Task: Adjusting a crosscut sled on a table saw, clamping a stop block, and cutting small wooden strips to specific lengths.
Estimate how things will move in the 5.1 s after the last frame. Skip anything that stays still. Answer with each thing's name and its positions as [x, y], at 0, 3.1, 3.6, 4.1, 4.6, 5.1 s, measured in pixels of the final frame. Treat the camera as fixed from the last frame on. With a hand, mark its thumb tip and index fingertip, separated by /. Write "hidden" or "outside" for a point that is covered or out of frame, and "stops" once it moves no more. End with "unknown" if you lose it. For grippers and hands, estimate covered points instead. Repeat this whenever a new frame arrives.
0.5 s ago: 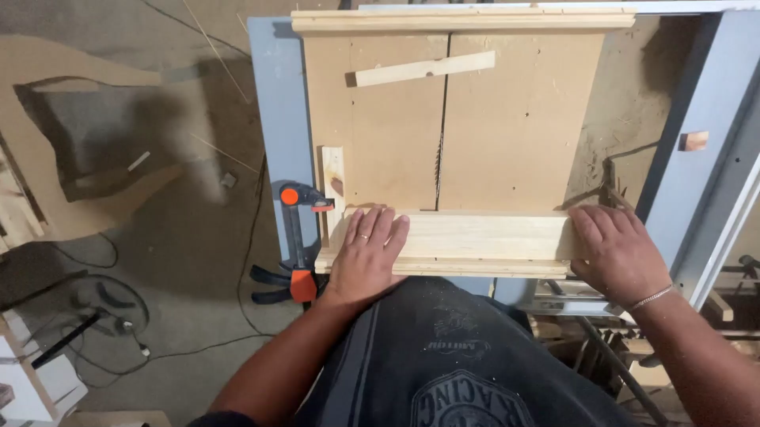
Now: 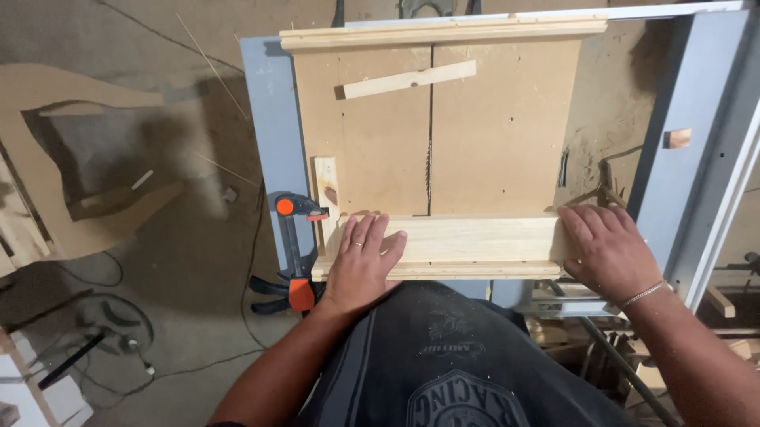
wide notched pine board: [475, 240] [577, 234] stops
small thin wooden strip: hidden hidden outside outside outside [459, 254]
right hand: [564, 264]/[562, 208] outside outside outside outside [475, 302]/[488, 289]

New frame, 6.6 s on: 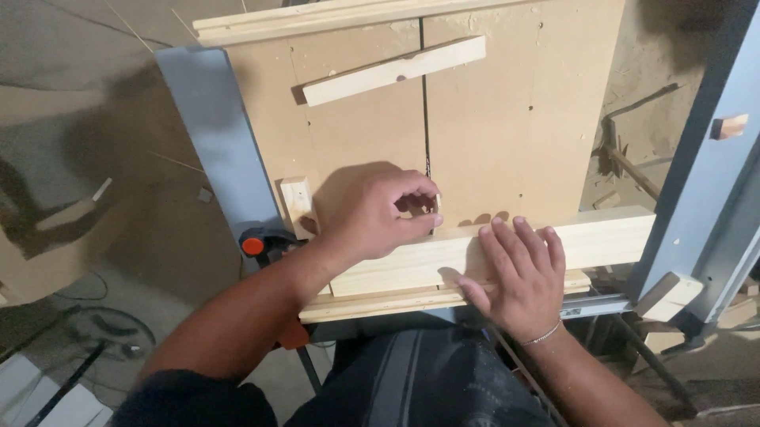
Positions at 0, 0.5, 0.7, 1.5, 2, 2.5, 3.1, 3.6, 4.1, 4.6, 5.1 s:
small thin wooden strip: [438, 208] [438, 207] [438, 207] [442, 206] [444, 212] [446, 222] [449, 227] [434, 239] [472, 301] [501, 237] [458, 204]
left hand: [436, 221]/[435, 203] [434, 218]/[431, 203] [434, 220]/[430, 204] [438, 222]/[436, 202] [441, 222]/[441, 206] [444, 231]/[445, 221] [449, 233]/[445, 222] [438, 251]/[440, 232] [457, 320]/[447, 281] [404, 293]/[411, 245] [405, 286]/[411, 241]
right hand: [455, 283]/[482, 229] [454, 279]/[482, 230] [455, 281]/[481, 231] [457, 283]/[483, 231] [456, 282]/[483, 231] [456, 281]/[484, 230] [458, 282]/[485, 230] [461, 277]/[488, 231] [461, 303]/[457, 278] [488, 230]/[487, 232] [464, 193]/[465, 176]

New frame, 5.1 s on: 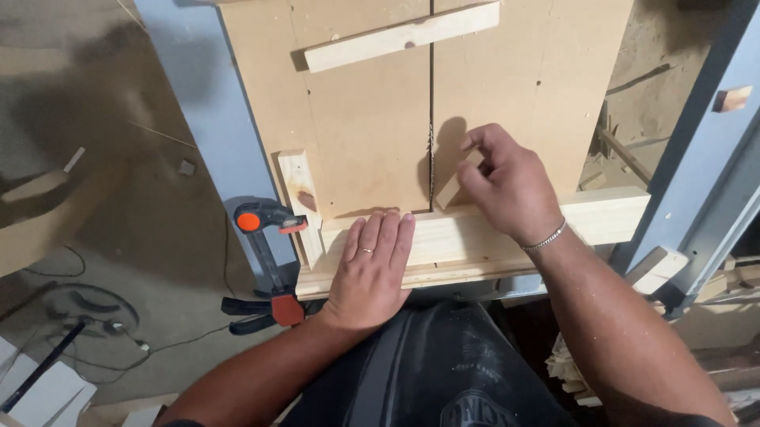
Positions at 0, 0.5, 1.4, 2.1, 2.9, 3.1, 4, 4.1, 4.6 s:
small thin wooden strip: [457, 180] [441, 183] [441, 179] [440, 187] [428, 191] [428, 190] [438, 187] [437, 187] [432, 189]
right hand: [464, 169]/[465, 152] [433, 177]/[431, 155] [442, 180]/[433, 162] [432, 187]/[425, 171] [433, 191]/[422, 167] [433, 188]/[424, 165] [428, 177]/[420, 162] stops

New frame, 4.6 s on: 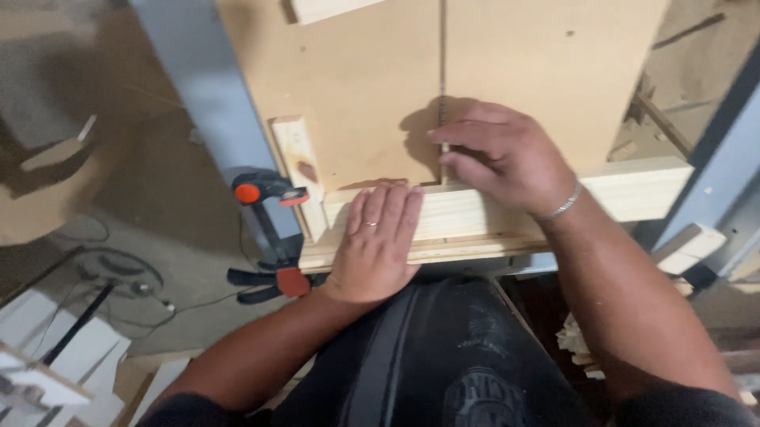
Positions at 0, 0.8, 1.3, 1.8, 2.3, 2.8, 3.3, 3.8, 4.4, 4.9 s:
wide notched pine board: [499, 208] [478, 210] [488, 213] [491, 210] [491, 210] [480, 190] [478, 159] [718, 212] outside outside
small thin wooden strip: [445, 164] [441, 162] [459, 173] [451, 300] [460, 361] [422, 264] [424, 278] stops
left hand: [412, 236]/[419, 190] [395, 235]/[405, 194] [402, 248]/[409, 207] [437, 342]/[414, 296] [462, 380]/[433, 364] [410, 273]/[401, 264] [388, 276]/[371, 267] [417, 329]/[409, 318] [630, 414]/[635, 368] outside
right hand: [438, 155]/[429, 133] [447, 156]/[435, 134] [466, 164]/[467, 142] [462, 298]/[470, 286] [473, 367]/[477, 354] [593, 248]/[605, 199] [592, 213]/[607, 161] [683, 329]/[722, 294] outside/[646, 356] unknown

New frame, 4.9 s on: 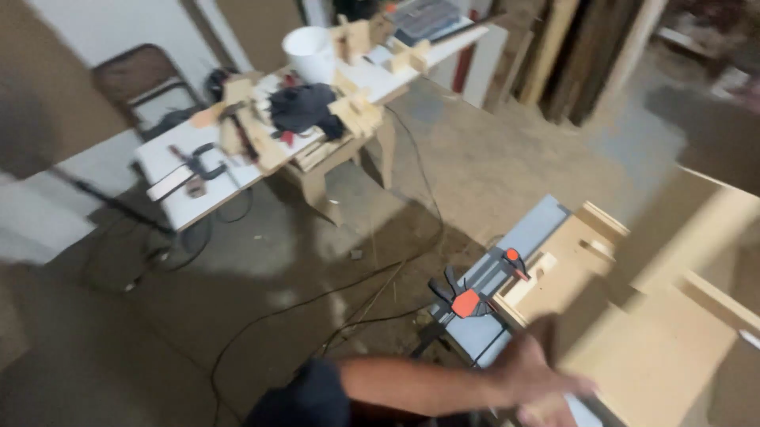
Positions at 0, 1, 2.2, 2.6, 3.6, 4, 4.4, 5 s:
wide notched pine board: [623, 291] [379, 278] [356, 275] [303, 228] [397, 117] [411, 99] [403, 106] [389, 100]
white plastic bucket: [310, 55] [310, 55] [310, 55] [310, 55] [310, 55] [308, 53] [303, 61] [246, 51]
left hand: [588, 385]/[571, 328] [330, 305]/[319, 272] [306, 306]/[291, 267] [262, 218]/[269, 185] [313, 72]/[318, 42] [324, 54]/[314, 40] [320, 59]/[309, 60] [274, 48]/[260, 52]

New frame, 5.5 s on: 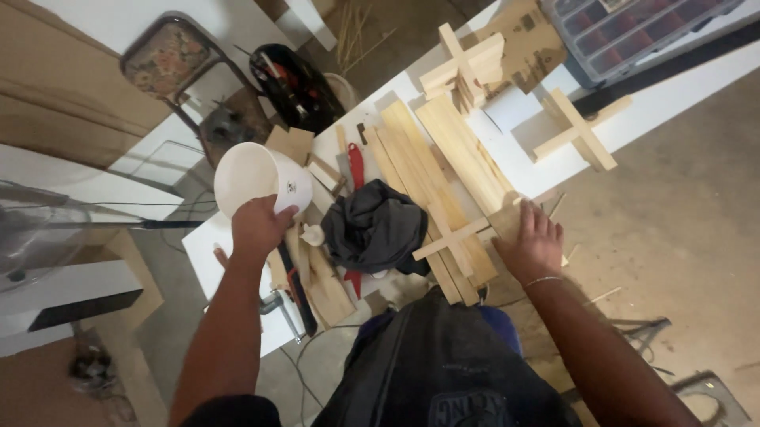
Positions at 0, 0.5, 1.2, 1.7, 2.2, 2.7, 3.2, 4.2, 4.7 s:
white plastic bucket: [261, 184] [314, 154] [322, 151] stops
wooden cross-lap piece: [451, 240] [453, 231] [582, 115] stops
dark crumpled cloth: [374, 229] [374, 229] [374, 229] [359, 231] [357, 229] [359, 230] [373, 236] stops
pair of narrow pine boards: [413, 213] [413, 213] [413, 213] [413, 213] [419, 216] [414, 221] [410, 276] outside outside
left hand: [298, 207]/[278, 203] [340, 191]/[326, 188] [372, 205]/[359, 170] [401, 260]/[400, 252] [420, 271]/[412, 259] [408, 287]/[410, 272] [410, 280]/[419, 282] outside outside
right hand: [496, 239]/[522, 202] [459, 255]/[451, 222] [575, 160]/[596, 132] [493, 289]/[506, 279] [477, 277]/[483, 264] [443, 283]/[450, 282] [428, 350]/[446, 352] outside outside

